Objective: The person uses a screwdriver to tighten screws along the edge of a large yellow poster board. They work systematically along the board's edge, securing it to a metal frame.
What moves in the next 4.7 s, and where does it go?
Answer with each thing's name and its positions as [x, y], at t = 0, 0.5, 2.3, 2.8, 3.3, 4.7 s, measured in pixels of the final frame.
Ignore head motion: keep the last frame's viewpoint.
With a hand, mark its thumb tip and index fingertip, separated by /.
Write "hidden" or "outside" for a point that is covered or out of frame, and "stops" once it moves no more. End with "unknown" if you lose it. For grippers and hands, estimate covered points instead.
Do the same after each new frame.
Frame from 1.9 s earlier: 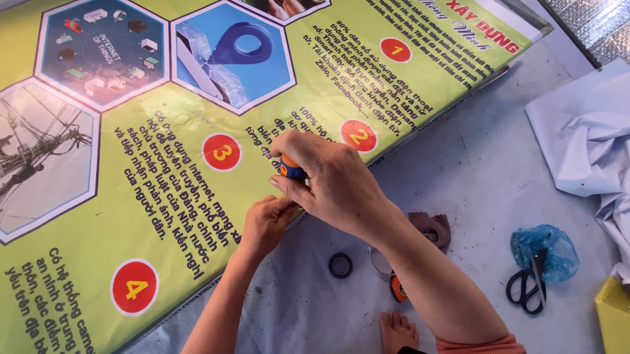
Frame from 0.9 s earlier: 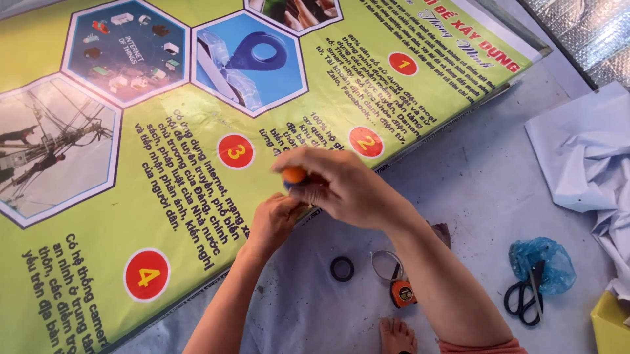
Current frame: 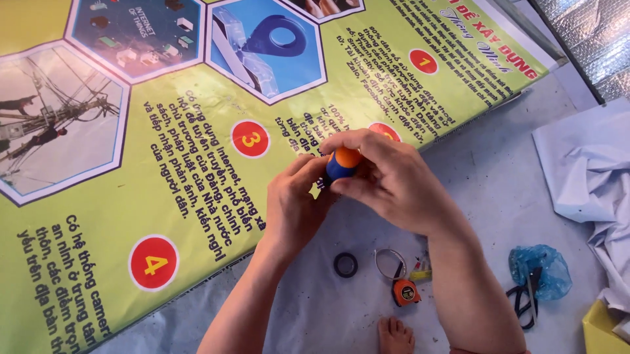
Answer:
blue and orange screwdriver: [342, 164] [353, 179] [339, 188] [331, 184] [330, 195] [350, 180]
left hand: [338, 189]/[340, 162] [348, 197]/[354, 170] unknown
right hand: [333, 190]/[329, 149] [338, 202]/[348, 166] [311, 196]/[330, 172] [311, 195]/[322, 174] [315, 209]/[330, 192] [337, 199]/[347, 169]

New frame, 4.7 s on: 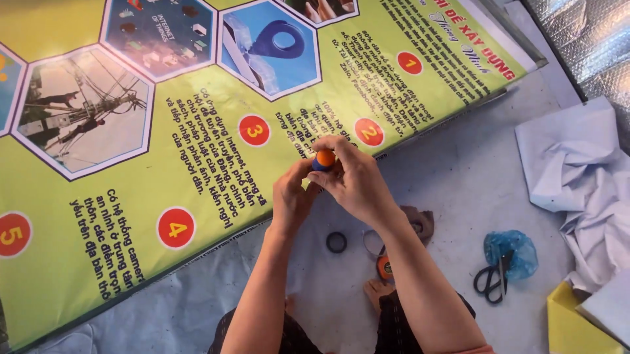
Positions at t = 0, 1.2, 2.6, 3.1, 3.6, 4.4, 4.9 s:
blue and orange screwdriver: [323, 161] [317, 168] [340, 137] [342, 138] [330, 155] [317, 155] [324, 145]
left hand: [325, 178]/[322, 163] [322, 176]/[320, 163] [342, 159]/[334, 149] [344, 161]/[338, 141] [260, 188]/[244, 178] [267, 180]/[256, 169] [340, 160]/[326, 142]
right hand: [308, 173]/[317, 150] [302, 177]/[307, 157] [323, 148]/[335, 126] [329, 149]/[336, 129] [339, 160]/[337, 142] [320, 158]/[320, 143] [321, 142]/[316, 137]

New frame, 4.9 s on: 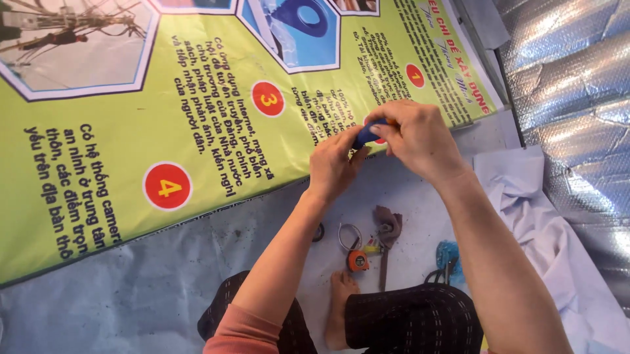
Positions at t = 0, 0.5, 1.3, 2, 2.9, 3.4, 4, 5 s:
blue and orange screwdriver: [367, 134] [375, 134] [377, 135] [370, 138] [376, 145] [383, 145] [381, 151] [393, 149]
left hand: [371, 153]/[363, 131] [373, 150]/[367, 130] [370, 152]/[368, 147] [361, 155]/[365, 147] [364, 161]/[364, 135] [367, 162]/[374, 144] [364, 165]/[376, 147] [317, 169]/[317, 165]
right hand: [375, 130]/[370, 123] [369, 122]/[390, 119] [364, 146]/[388, 126] [363, 147]/[380, 125] [377, 151]/[386, 125] [370, 149]/[394, 127] [376, 161]/[389, 137] [385, 151]/[397, 132]

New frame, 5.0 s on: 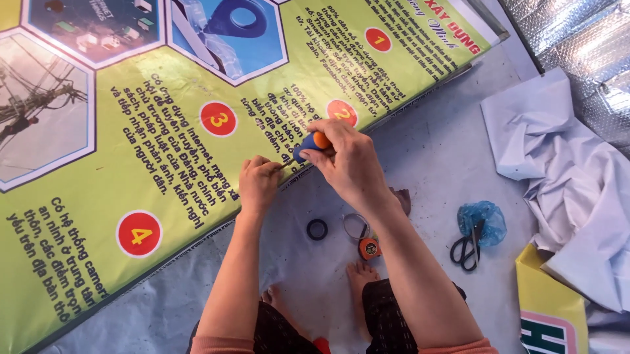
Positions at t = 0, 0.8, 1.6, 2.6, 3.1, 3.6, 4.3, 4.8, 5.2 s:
blue and orange screwdriver: [310, 147] [297, 147] [267, 126] [266, 125] [266, 129] [258, 133] [264, 128] [264, 134] [270, 129]
left hand: [280, 172]/[279, 169] [279, 175]/[279, 169] [275, 177]/[274, 176] [277, 153]/[272, 148] [273, 151]/[260, 138] [272, 150]/[270, 142] [270, 145]/[269, 138] [273, 149]/[270, 141] [277, 153]/[271, 141]
right hand: [301, 151]/[309, 128] [286, 154]/[290, 126] [253, 131]/[253, 105] [258, 135]/[260, 111] [252, 138]/[259, 117] [247, 145]/[248, 118] [247, 138]/[259, 111] [252, 144]/[255, 123] [254, 140]/[260, 121]

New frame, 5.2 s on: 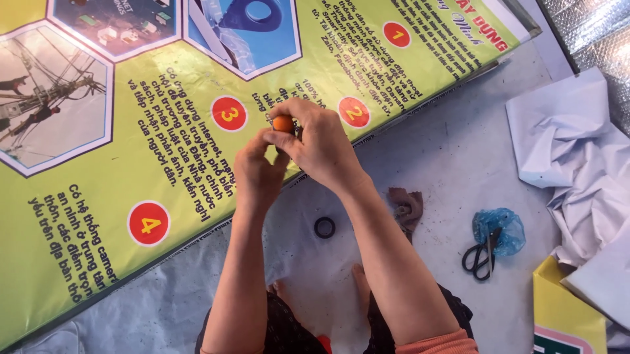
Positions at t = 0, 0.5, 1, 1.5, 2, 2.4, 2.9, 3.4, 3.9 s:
blue and orange screwdriver: [282, 126] [283, 136] [282, 138] [290, 132] [278, 144] [282, 140] stops
right hand: [265, 136]/[271, 118] [262, 153]/[275, 124] [267, 152]/[273, 129] [276, 145]/[286, 127] [267, 157]/[265, 129] [270, 152]/[267, 127] [269, 155]/[273, 137] [270, 155]/[279, 129] [274, 151]/[272, 133]

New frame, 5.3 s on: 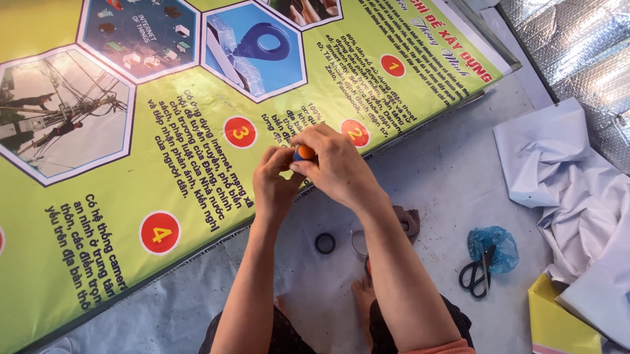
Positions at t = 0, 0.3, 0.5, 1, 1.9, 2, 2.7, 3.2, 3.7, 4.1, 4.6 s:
left hand: [308, 166]/[302, 151] [312, 170]/[296, 145] [310, 167]/[301, 156] [297, 192]/[291, 161] [230, 202]/[211, 186] [185, 216]/[148, 214] [173, 228]/[164, 221] [275, 228]/[259, 229] [289, 198]/[290, 199] [294, 200]/[295, 199] [292, 197]/[294, 194]
right hand: [294, 164]/[297, 145] [295, 157]/[307, 141] [299, 163]/[303, 145] [303, 157]/[311, 136] [311, 151]/[309, 137] [310, 151]/[308, 132] [295, 151]/[299, 128] [297, 146]/[296, 130] [289, 159]/[288, 139] [288, 153]/[293, 134] [301, 142]/[320, 136]

